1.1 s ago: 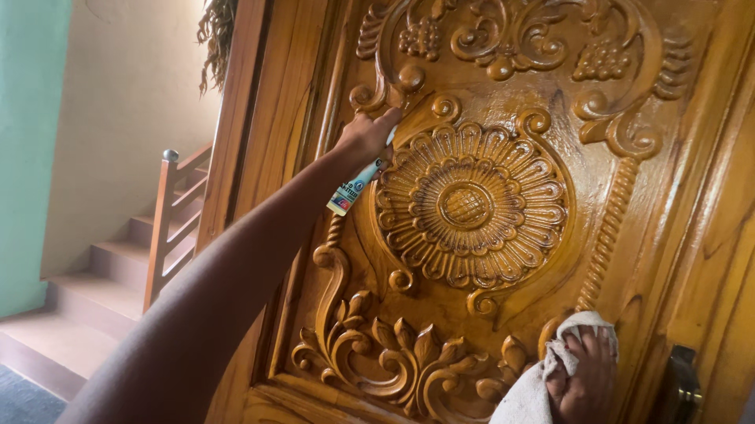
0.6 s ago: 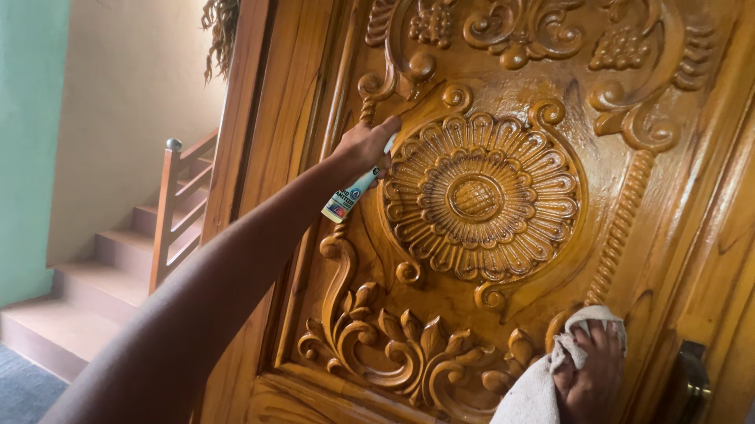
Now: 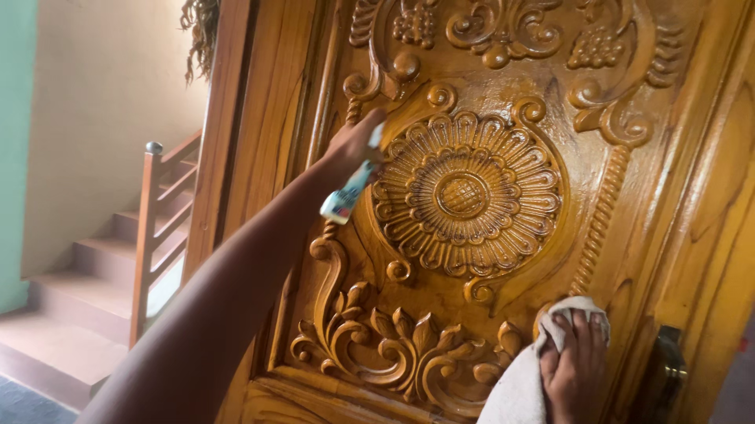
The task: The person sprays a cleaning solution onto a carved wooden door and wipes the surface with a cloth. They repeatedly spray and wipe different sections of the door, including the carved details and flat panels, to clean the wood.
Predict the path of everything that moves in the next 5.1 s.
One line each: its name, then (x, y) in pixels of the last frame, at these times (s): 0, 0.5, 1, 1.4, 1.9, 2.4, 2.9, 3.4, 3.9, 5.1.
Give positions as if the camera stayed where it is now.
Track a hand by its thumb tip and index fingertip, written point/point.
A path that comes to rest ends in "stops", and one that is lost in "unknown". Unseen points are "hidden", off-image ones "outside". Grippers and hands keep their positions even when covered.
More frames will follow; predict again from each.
small light-blue spray bottle: (354, 183) (311, 224) (309, 218) (309, 214) (307, 215) (308, 218) (310, 221) (311, 221) (312, 220) (317, 227)
white cloth with red stripes: (527, 371) (502, 281) (494, 268) (491, 257) (532, 248) (496, 269) (498, 241) (495, 248) (516, 281) (506, 311)
left hand: (381, 116)/(382, 152) (347, 185)/(337, 207) (346, 180)/(334, 206) (344, 178)/(333, 204) (342, 176)/(333, 201) (343, 181)/(333, 205) (345, 182)/(336, 207) (346, 182)/(335, 208) (348, 183)/(336, 209) (350, 191)/(344, 215)
right hand: (550, 339)/(563, 313) (539, 183)/(559, 161) (502, 152)/(523, 134) (492, 148)/(477, 125) (513, 111)/(509, 95) (514, 160)/(523, 132) (486, 119)/(485, 90) (480, 135)/(493, 114) (516, 177)/(531, 153) (514, 215)/(538, 194)

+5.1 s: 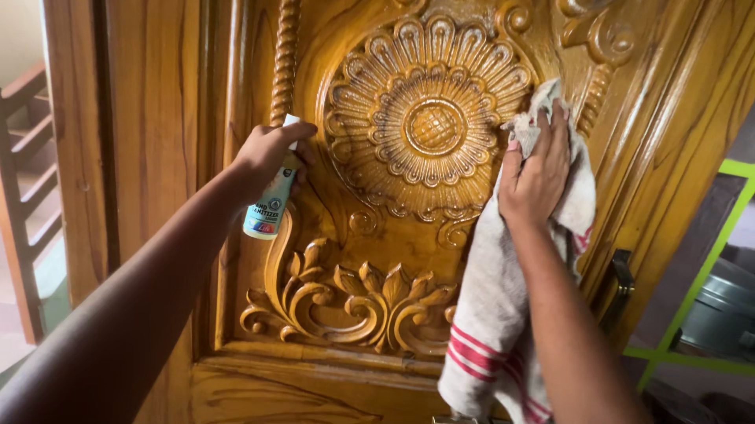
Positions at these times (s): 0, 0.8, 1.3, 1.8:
small light-blue spray bottle: (275, 184) (284, 194) (284, 196) (278, 212)
white cloth with red stripes: (510, 250) (444, 317) (437, 332) (441, 333)
left hand: (312, 130)/(308, 162) (321, 141)/(316, 174) (323, 144)/(318, 176) (316, 161)/(306, 193)
right hand: (518, 141)/(543, 111) (422, 243)/(458, 224) (414, 267)/(440, 240) (425, 268)/(436, 237)

